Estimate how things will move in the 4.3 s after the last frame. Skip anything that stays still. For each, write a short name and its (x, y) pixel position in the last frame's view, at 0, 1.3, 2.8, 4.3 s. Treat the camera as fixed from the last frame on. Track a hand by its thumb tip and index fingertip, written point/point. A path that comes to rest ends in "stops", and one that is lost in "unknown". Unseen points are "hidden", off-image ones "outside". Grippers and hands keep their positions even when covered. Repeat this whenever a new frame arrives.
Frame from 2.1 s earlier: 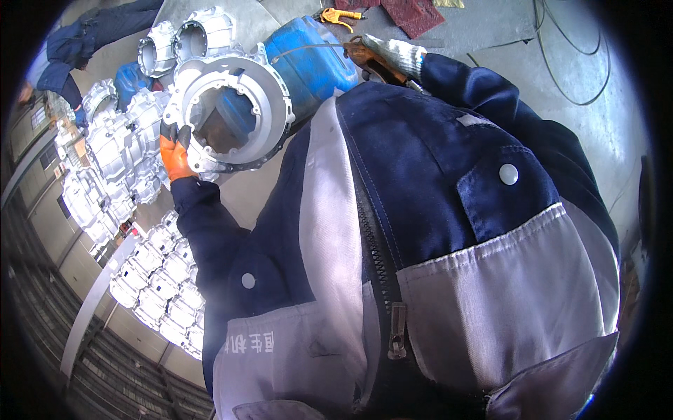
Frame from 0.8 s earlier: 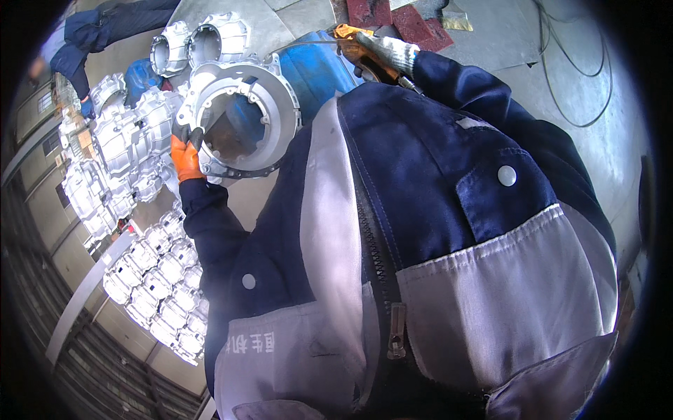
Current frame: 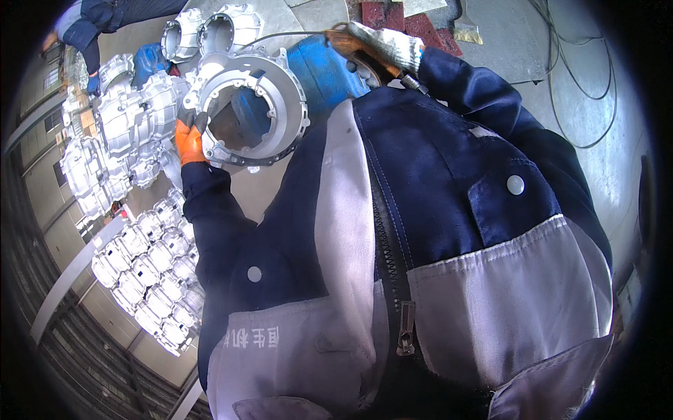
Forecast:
orange air gun with long nozzle: (355, 48) (405, 100) (392, 80) (447, 59)
left hand: (204, 117)/(191, 103) (198, 115)/(187, 108) (202, 116)/(189, 102) (207, 114)/(219, 106)
right hand: (353, 32)/(340, 48) (393, 83)/(385, 89) (371, 49)/(360, 55) (457, 36)/(436, 50)

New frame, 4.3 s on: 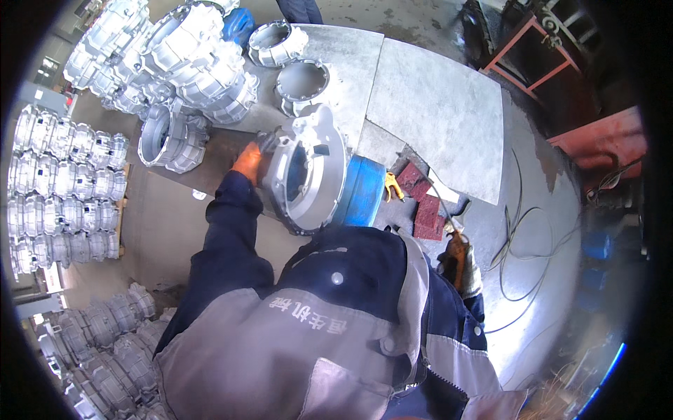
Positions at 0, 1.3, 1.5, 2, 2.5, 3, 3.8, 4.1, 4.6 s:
silver cast metal housing: (305, 171) (213, 169) (228, 158) (237, 150) (236, 157) (234, 163) stops
silver cast metal housing: (306, 85) (306, 85) (306, 85) (306, 85) (310, 91) (307, 87) (335, 180) stops
orange air gun with long nozzle: (456, 252) (417, 213) (409, 224) (392, 243) (362, 283) (401, 284) (464, 245) (412, 236) (383, 202)
left hand: (267, 139)/(275, 142) (203, 154)/(196, 159) (224, 153)/(211, 155) (251, 152)/(238, 153) (317, 111)/(310, 102) (312, 71)/(304, 71) (330, 213)/(324, 209) (333, 212)/(328, 208) (336, 212)/(332, 207)
right hand: (475, 245)/(452, 241) (427, 204)/(411, 206) (415, 208)/(401, 211) (401, 239)/(389, 240) (379, 279)/(370, 275) (419, 283)/(404, 278) (477, 238)/(457, 230) (422, 234)/(412, 237) (382, 193)/(391, 212)

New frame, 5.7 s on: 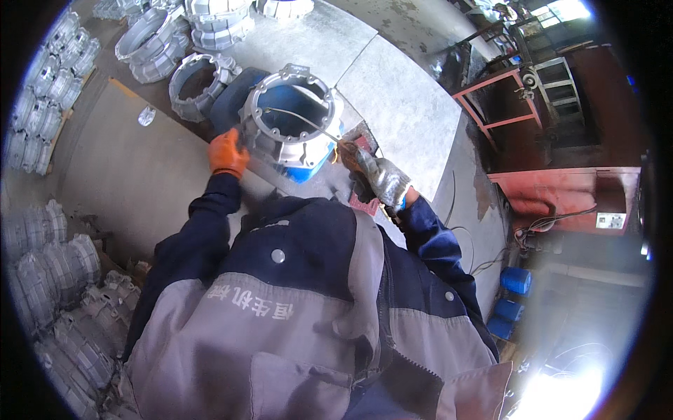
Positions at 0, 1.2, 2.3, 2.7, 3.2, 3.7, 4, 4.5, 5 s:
orange air gun with long nozzle: (352, 157) (357, 119) (350, 211) (397, 229) (400, 185) (371, 148) (392, 218) (376, 227) (372, 222)
left hand: (246, 146)/(240, 136) (232, 137)/(229, 127) (306, 115)/(300, 106) (320, 131)/(311, 119) (274, 139)/(279, 132) (285, 140)/(282, 125) (284, 131)/(276, 125) (282, 128)/(269, 119) (288, 130)/(272, 121)
right hand: (361, 149)/(360, 179) (347, 124)/(342, 141) (367, 180)/(354, 185) (414, 228)/(390, 218) (414, 180)/(396, 166) (375, 133)/(361, 137) (404, 204)/(384, 201) (389, 215)/(370, 218) (379, 212)/(367, 211)

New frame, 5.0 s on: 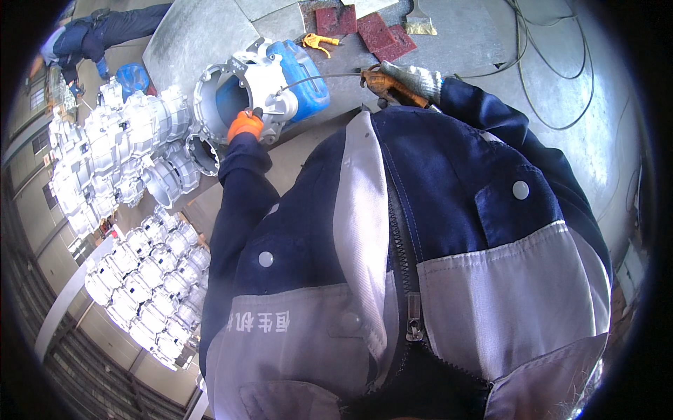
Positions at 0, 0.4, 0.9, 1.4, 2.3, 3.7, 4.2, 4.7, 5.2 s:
silver cast metal housing: (244, 97) (244, 96) (246, 100) (243, 107) (254, 96) stops
orange air gun with long nozzle: (387, 86) (385, 85) (364, 57) (254, 100) (401, 89) (394, 91) (392, 90) (397, 86) (401, 95)
left hand: (257, 109)/(247, 117) (256, 107)/(244, 109) (272, 111)/(255, 98) (266, 139)/(259, 130) (265, 117)/(258, 120) stops
right hand: (379, 71)/(371, 82) (378, 68)/(373, 80) (355, 35)/(342, 60) (246, 105)/(253, 88) (401, 66)/(387, 82) (397, 66)/(380, 85) (390, 68)/(377, 80) (399, 64)/(384, 80) (401, 78)/(391, 87)

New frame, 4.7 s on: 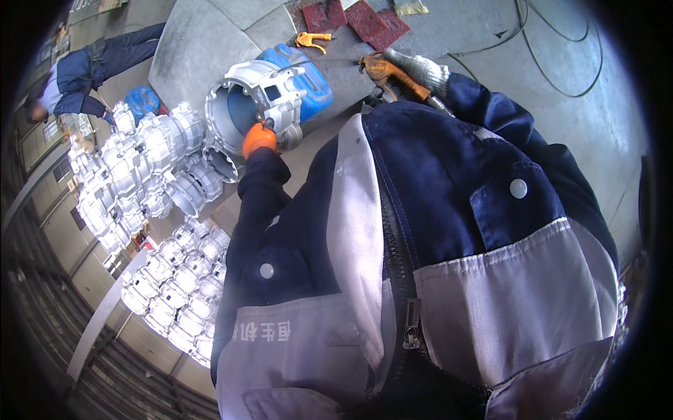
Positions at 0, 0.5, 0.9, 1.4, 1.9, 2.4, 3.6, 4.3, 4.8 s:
orange air gun with long nozzle: (389, 73) (396, 82) (394, 84) (392, 85) (393, 85) (391, 84) (382, 65) (402, 83) (404, 75)
right hand: (387, 50)/(376, 69) (392, 65)/(385, 75) (387, 62)/(382, 79) (385, 62)/(379, 78) (390, 77)/(383, 74) (384, 64)/(377, 75) (379, 38)/(371, 62) (391, 62)/(381, 72) (393, 58)/(388, 72)

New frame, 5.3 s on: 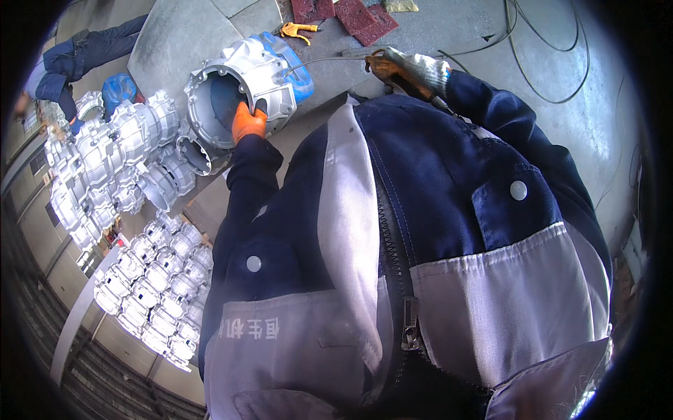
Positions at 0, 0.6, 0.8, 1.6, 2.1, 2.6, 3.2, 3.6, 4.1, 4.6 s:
silver cast metal housing: (240, 92) (235, 93) (201, 109) (171, 159) (182, 145) (189, 134) (195, 131) stops
orange air gun with long nozzle: (391, 70) (399, 51) (391, 35) (262, 50) (251, 55) (272, 123) (316, 114) (286, 126) (233, 91) (247, 124)
left hand: (263, 102)/(251, 107) (240, 99)/(235, 102) (180, 132)/(189, 124) (160, 164)/(151, 158) (172, 140)/(152, 139) (164, 136)/(151, 134) (162, 135)/(150, 137) (161, 136)/(149, 135) (166, 136)/(149, 132) (142, 137)/(148, 133)
right hand: (383, 63)/(373, 64) (392, 25)/(382, 46) (393, 10)/(376, 32) (249, 33)/(249, 38) (231, 46)/(223, 44) (254, 118)/(266, 125) (325, 119)/(328, 119) (285, 125)/(311, 137) (223, 96)/(251, 99) (227, 117)/(235, 120)

